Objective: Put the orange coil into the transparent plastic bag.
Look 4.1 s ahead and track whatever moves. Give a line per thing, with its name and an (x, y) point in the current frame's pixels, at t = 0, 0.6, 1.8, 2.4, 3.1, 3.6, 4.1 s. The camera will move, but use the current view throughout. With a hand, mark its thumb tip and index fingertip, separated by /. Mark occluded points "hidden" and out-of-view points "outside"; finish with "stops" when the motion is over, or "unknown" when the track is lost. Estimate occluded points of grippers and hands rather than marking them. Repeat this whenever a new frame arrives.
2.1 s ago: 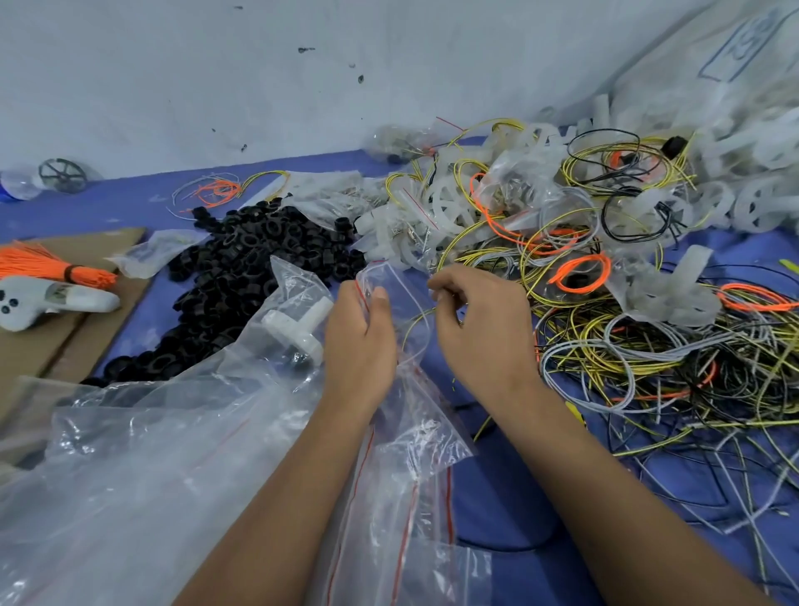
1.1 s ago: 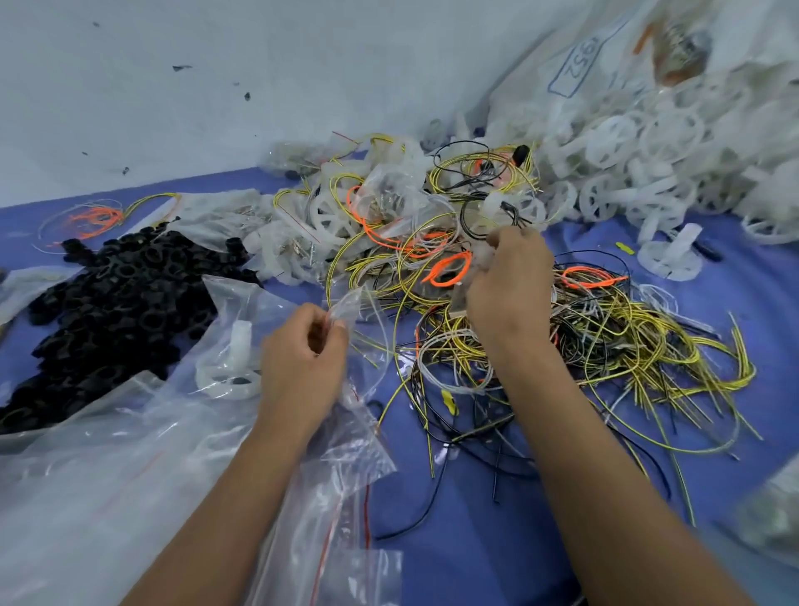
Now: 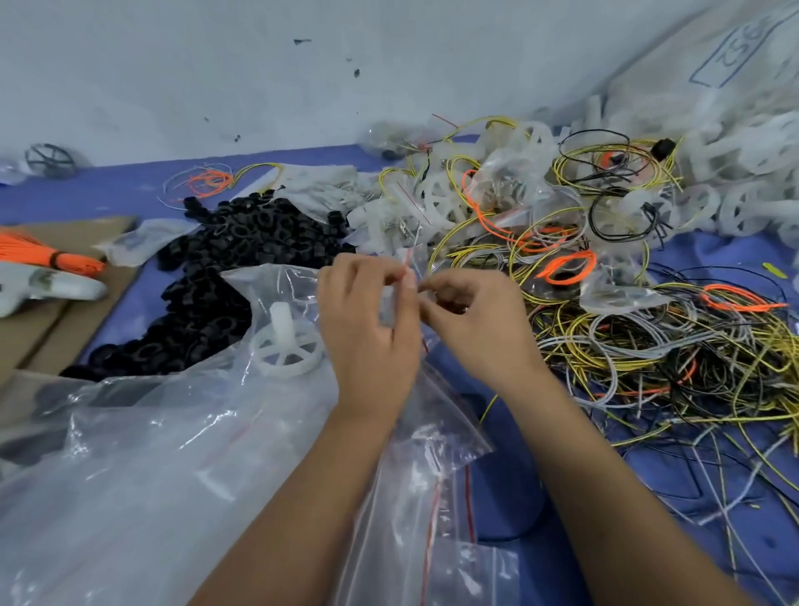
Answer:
transparent zip bag with red seal: (322, 319) (345, 311) (324, 317) (323, 314) (329, 318) (330, 314) (324, 312)
white plastic spoked wheel: (458, 279) (334, 315) (318, 325) (319, 319) (316, 328) stops
small clear packet of parts: (509, 185) (509, 185) (509, 185) (500, 203) (488, 226) (494, 223) (429, 284)
left hand: (399, 270)/(403, 280) (444, 283)/(443, 288) (393, 281)/(397, 284) (406, 303)/(409, 295) (431, 315)/(431, 320) (412, 311)/(421, 315) (385, 279)/(391, 288)
right hand: (412, 296)/(416, 305) (427, 277)/(408, 293) (422, 310)/(400, 317) (500, 214)/(488, 160) (485, 183)/(499, 189) (508, 196)/(515, 192) (441, 283)/(442, 281)

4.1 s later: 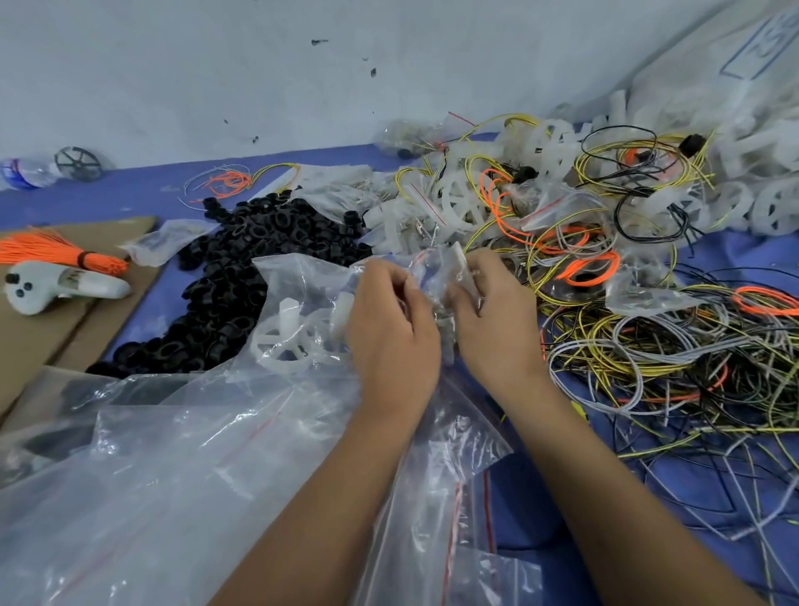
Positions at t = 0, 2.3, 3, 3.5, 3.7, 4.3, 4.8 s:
transparent zip bag with red seal: (342, 312) (340, 309) (343, 307) (367, 305) stops
small clear packet of parts: (447, 285) (341, 286) (338, 287) (367, 283) (373, 281) (378, 282) (372, 282)
black wire coil: (650, 217) (650, 217) (650, 217) (681, 208) (672, 208) (646, 208) (647, 148)
left hand: (403, 279)/(409, 288) (402, 274)/(406, 283) (399, 293)/(408, 305) (442, 289)/(446, 306) (450, 293)/(453, 311) (448, 295)/(451, 313) (435, 291)/(441, 307)
right hand: (460, 284)/(461, 282) (427, 304)/(420, 320) (490, 191)/(494, 175) (585, 174)/(598, 150) (588, 190)/(606, 154) (660, 211)/(673, 201) (669, 137)/(661, 126)

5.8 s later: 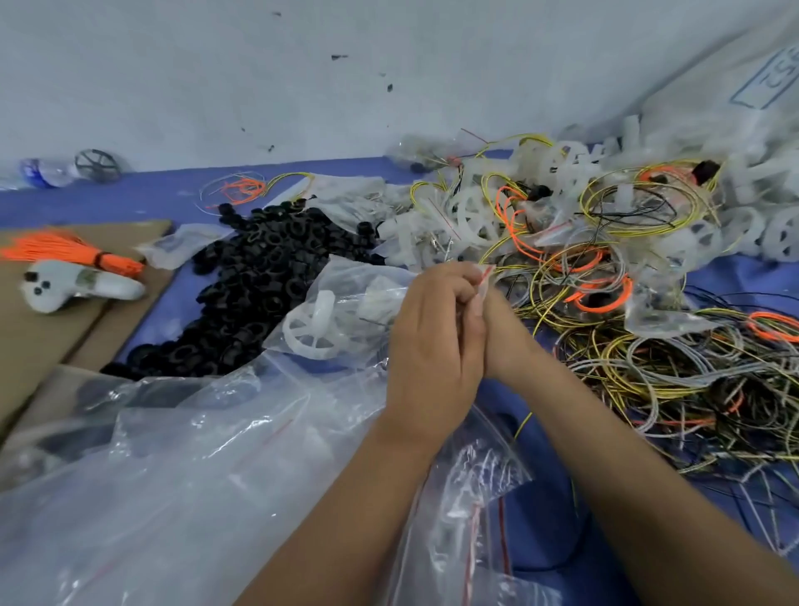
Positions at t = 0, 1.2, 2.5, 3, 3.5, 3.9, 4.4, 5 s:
small clear packet of parts: (378, 304) (365, 295) (379, 294) (379, 293) (377, 293) (377, 292) (376, 291) (369, 292)
orange coil: (518, 231) (518, 231) (516, 219) (513, 214) (513, 202) (501, 212) (522, 200) (556, 84)
left hand: (468, 291)/(470, 300) (472, 290)/(458, 262) (474, 312)/(478, 287) (482, 314)/(483, 297) (478, 313)/(480, 302) (479, 311)/(484, 303) (473, 302)/(477, 293) (429, 281)/(440, 289)
right hand: (439, 279)/(438, 342) (425, 317)/(406, 314) (537, 250)/(531, 236) (527, 229)/(527, 236) (526, 193)/(525, 212) (501, 199)/(514, 200) (513, 193)/(521, 190) (603, 56)/(596, 49)

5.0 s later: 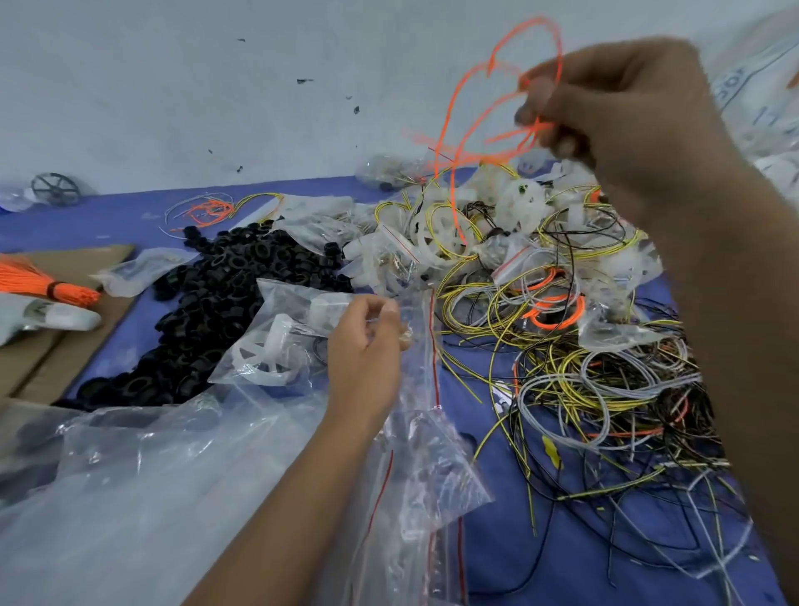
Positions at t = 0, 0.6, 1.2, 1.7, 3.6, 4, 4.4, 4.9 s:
transparent zip bag with red seal: (327, 340) (327, 340) (327, 340) (328, 341) (327, 341) (301, 342) (308, 346) (325, 347)
black wire coil: (317, 350) (317, 350) (317, 350) (325, 351) (319, 352) (289, 359) (299, 358) (319, 362)
orange coil: (493, 119) (412, 345) (410, 345) (469, 327) (308, 347) (295, 350) (282, 354) (308, 351)
left hand: (388, 305)/(399, 313) (417, 340)/(421, 369) (396, 319)/(410, 359) (439, 347)/(401, 356) (422, 330)/(421, 342) (383, 315)/(388, 327) (379, 312)/(384, 331) (404, 327)/(407, 350)
right hand: (532, 95)/(525, 88) (441, 318)/(443, 316) (427, 324)/(426, 347) (480, 304)/(466, 316) (422, 325)/(392, 368) unknown

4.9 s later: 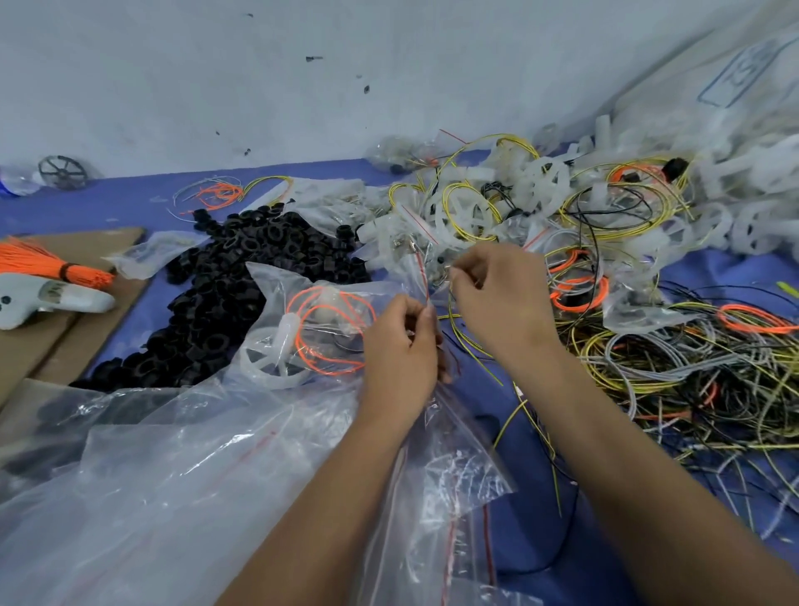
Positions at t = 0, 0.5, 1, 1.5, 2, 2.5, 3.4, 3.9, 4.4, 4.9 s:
transparent zip bag with red seal: (343, 327) (343, 326) (342, 327) (342, 326) (342, 325) (342, 325) (338, 326) (340, 309) (387, 314) (418, 302)
black wire coil: (340, 341) (339, 339) (339, 341) (339, 338) (338, 339) (338, 339) (326, 342) (367, 335) (400, 329) (422, 314)
orange coil: (331, 329) (333, 328) (330, 330) (330, 330) (331, 329) (331, 329) (321, 335) (332, 314) (369, 313) (413, 300)
yellow wire coil: (471, 211) (473, 210) (474, 211) (512, 198) (496, 205) (510, 196) (447, 286) (432, 288) (419, 290) (462, 278)
left hand: (424, 307)/(428, 330) (424, 310)/(430, 329) (427, 312)/(432, 330) (427, 311)/(430, 331) (426, 314)/(430, 331) (427, 313)/(429, 331) (416, 296)/(417, 302) (422, 290)/(423, 288) (313, 276)/(298, 295) (365, 259)/(373, 287)
right hand: (460, 268)/(451, 277) (500, 247)/(488, 256) (478, 233)/(491, 252) (532, 194)/(512, 213) (466, 237)/(503, 225) (484, 209)/(505, 207) (443, 335)/(465, 343) (416, 286)/(402, 294) (404, 303)/(395, 308) (452, 281)/(436, 293)

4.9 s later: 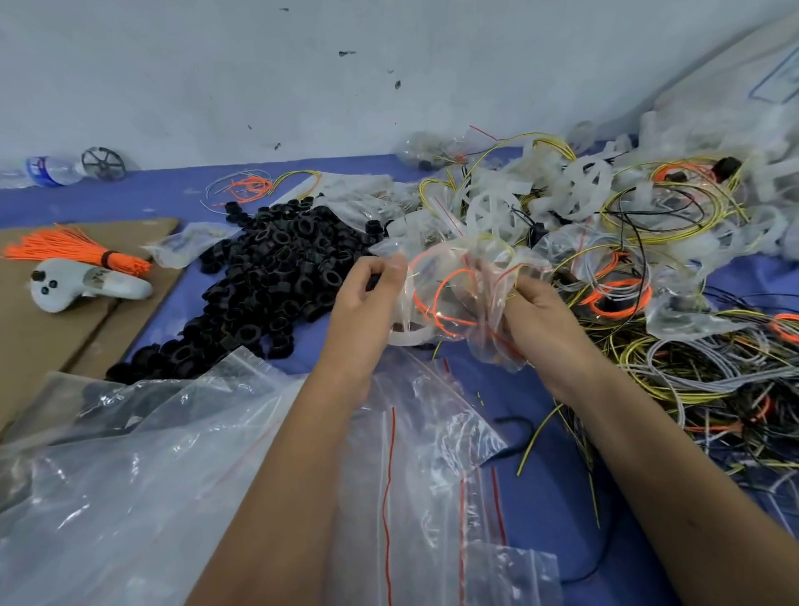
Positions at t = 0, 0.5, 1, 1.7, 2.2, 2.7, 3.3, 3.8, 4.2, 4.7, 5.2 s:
transparent zip bag with red seal: (452, 300) (468, 315) (467, 352) (467, 342) (459, 360) (440, 389) (417, 366) (420, 369) (412, 373) (410, 359) (443, 289)
black wire coil: (456, 312) (474, 331) (471, 375) (466, 368) (458, 382) (433, 407) (403, 397) (406, 392) (401, 395) (403, 391) (439, 328)
orange coil: (447, 297) (457, 324) (467, 365) (454, 365) (445, 371) (424, 403) (392, 391) (393, 395) (396, 392) (394, 390) (435, 324)
yellow wire coil: (497, 277) (510, 287) (505, 323) (503, 306) (481, 330) (448, 347) (411, 344) (425, 348) (426, 345) (424, 344) (447, 267)
left hand: (401, 254)/(407, 283) (374, 254)/(427, 299) (399, 262)/(402, 311) (487, 243)/(479, 264) (498, 245)/(497, 266) (496, 303)/(505, 301) (466, 264)/(488, 268) (473, 298)/(525, 304) (484, 299)/(483, 293) (483, 270)/(456, 282) (433, 160)/(412, 201)
right hand: (487, 279)/(469, 291) (521, 259)/(505, 270) (495, 309)/(498, 309) (532, 260)/(504, 274) (488, 307)/(494, 327) (473, 357)/(485, 370) (468, 297)/(471, 328) (498, 360)/(497, 366) (458, 347)/(466, 350) (448, 346)/(463, 359) (512, 249)/(481, 262)

